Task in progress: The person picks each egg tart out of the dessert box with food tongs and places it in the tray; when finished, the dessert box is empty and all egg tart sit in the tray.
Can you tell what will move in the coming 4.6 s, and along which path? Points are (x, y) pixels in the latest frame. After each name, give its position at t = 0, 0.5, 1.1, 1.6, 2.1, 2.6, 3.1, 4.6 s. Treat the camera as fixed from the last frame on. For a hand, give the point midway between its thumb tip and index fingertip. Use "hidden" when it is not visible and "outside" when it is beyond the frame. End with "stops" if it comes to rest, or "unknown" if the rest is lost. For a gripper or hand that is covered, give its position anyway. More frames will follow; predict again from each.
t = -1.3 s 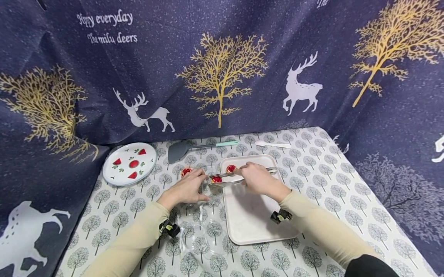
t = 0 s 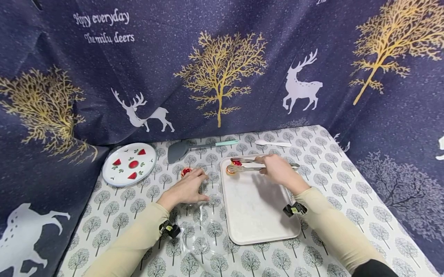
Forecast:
metal food tongs: (260, 165) (264, 164) (268, 166) (268, 167) (270, 168) (269, 164) (257, 162) (218, 182)
egg tart with red topping: (237, 164) (242, 162) (246, 164) (247, 166) (247, 170) stops
left hand: (209, 190) (208, 189) (208, 190) (208, 189) (208, 190) (207, 188) (202, 184) (188, 189)
right hand: (257, 167) (262, 167) (266, 168) (268, 171) (269, 171) (266, 166) (254, 164) (217, 182)

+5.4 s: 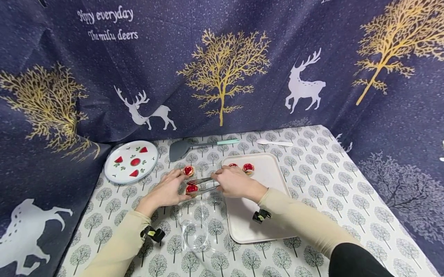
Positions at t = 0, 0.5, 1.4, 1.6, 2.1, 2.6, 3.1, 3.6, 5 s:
metal food tongs: (215, 183) (212, 182) (210, 183) (210, 183) (212, 181) (220, 177) (236, 173) (245, 173) (260, 181)
egg tart with red topping: (191, 189) (192, 189) (192, 189) (192, 189) (192, 186) (200, 181) (213, 175) (223, 174) (236, 182)
right hand: (214, 186) (212, 185) (213, 186) (213, 186) (212, 186) (220, 180) (232, 176) (243, 177) (256, 182)

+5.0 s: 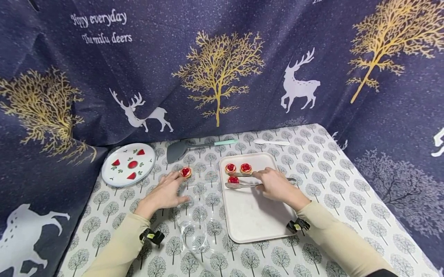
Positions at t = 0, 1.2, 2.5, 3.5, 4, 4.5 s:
metal food tongs: (257, 180) (241, 168) (211, 164) (204, 166) (202, 166) (201, 167)
left hand: (187, 190) (185, 183) (183, 171) stops
right hand: (253, 182) (239, 169) (209, 166) (205, 170) stops

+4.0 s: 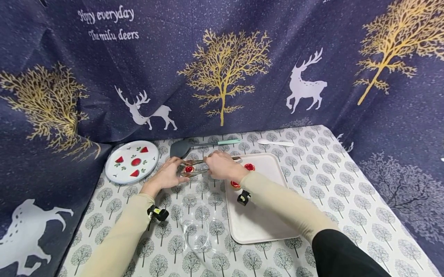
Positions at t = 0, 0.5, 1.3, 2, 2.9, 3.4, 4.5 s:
metal food tongs: (206, 165) (204, 166) (204, 166) (206, 165) (219, 162) (231, 161) (254, 166)
egg tart with red topping: (189, 169) (188, 169) (188, 169) (189, 168) (199, 162) (208, 160) (231, 164)
right hand: (208, 171) (207, 170) (206, 168) (208, 170) (217, 165) (226, 164) (251, 169)

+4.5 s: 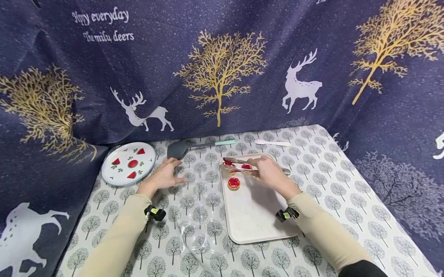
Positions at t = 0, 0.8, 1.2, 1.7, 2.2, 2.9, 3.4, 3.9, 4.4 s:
metal food tongs: (251, 166) (267, 177) (272, 181) (274, 183) (275, 183) (290, 177) (302, 177) (305, 179) (305, 180)
egg tart with red topping: (228, 164) (243, 172) (246, 176) (247, 180) stops
right hand: (248, 169) (265, 179) (268, 182) (270, 184) (271, 184) (288, 174) (301, 174) (303, 181) (303, 183)

